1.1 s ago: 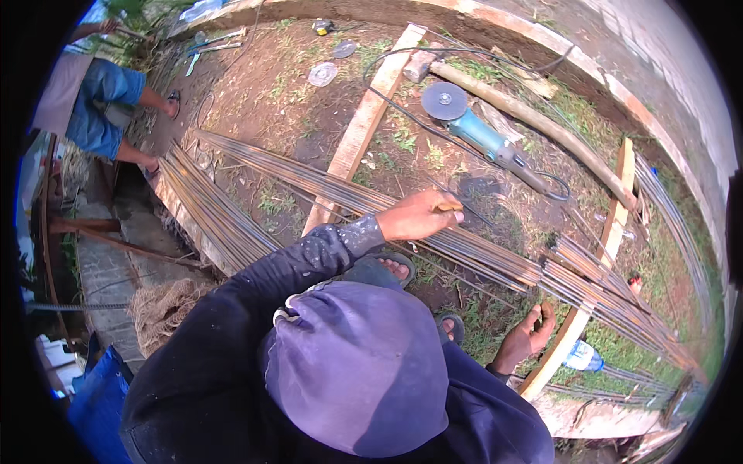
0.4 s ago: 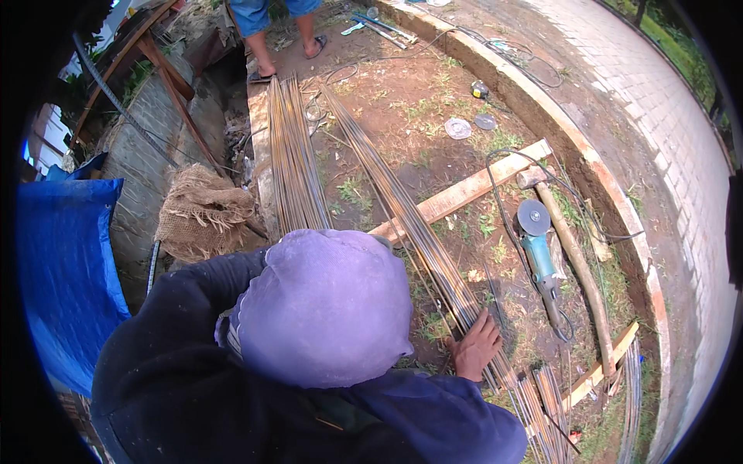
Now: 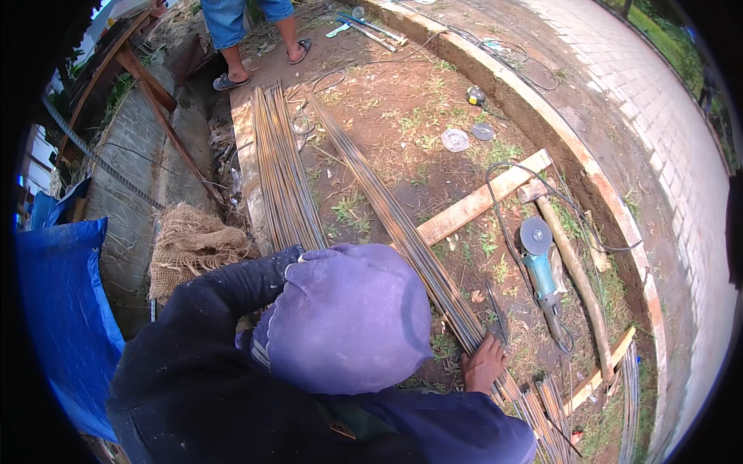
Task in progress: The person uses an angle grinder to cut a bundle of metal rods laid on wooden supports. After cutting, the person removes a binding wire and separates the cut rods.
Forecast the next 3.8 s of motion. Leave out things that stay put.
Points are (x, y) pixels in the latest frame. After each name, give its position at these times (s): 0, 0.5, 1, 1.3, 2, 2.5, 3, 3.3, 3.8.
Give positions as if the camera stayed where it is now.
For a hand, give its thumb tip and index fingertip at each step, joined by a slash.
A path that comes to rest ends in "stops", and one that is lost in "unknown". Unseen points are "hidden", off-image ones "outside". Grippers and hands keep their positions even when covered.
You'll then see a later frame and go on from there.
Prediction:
bundle of cut steel rods: (392, 218) (372, 183) (377, 185) (379, 190) (353, 171) (335, 157) (328, 159) stops
left hand: (398, 283)/(396, 283) (374, 181)/(367, 188) (385, 181)/(382, 186) (388, 184)/(384, 187) (364, 166)/(363, 169) (350, 163)/(350, 175) (359, 181)/(357, 184) (353, 185)/(352, 189) (342, 169)/(348, 177)
right hand: (465, 355)/(491, 333) (476, 379)/(501, 343) (460, 364)/(489, 343) (457, 353)/(488, 334) (458, 352)/(476, 338) (380, 268)/(406, 258) (372, 275)/(393, 264) (373, 282)/(393, 271) (365, 269)/(383, 258)

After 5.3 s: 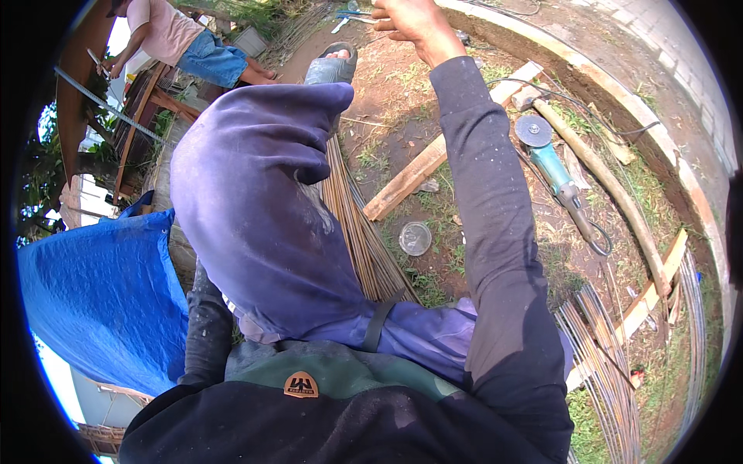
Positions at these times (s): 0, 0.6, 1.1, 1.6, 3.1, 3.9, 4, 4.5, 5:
bundle of cut steel rods: (352, 220) (352, 220) (360, 182) (372, 151) (358, 171) (359, 164) (359, 164) (348, 162) (363, 182)
left hand: (243, 209)/(250, 200) (293, 103)/(310, 108) (342, 143)/(313, 161) (338, 131)/(317, 151) (337, 132)/(331, 136) (344, 173)/(329, 181) (344, 172)/(325, 181) (335, 157)/(317, 176) (333, 152)/(321, 175)
right hand: (373, 1)/(373, 9) (314, 85)/(308, 100) (412, 106)/(420, 110) (338, 74)/(321, 81) (327, 82)/(317, 89) (305, 114)/(301, 115) (304, 116)/(301, 117) (305, 118)/(291, 125) (309, 115)/(297, 120)

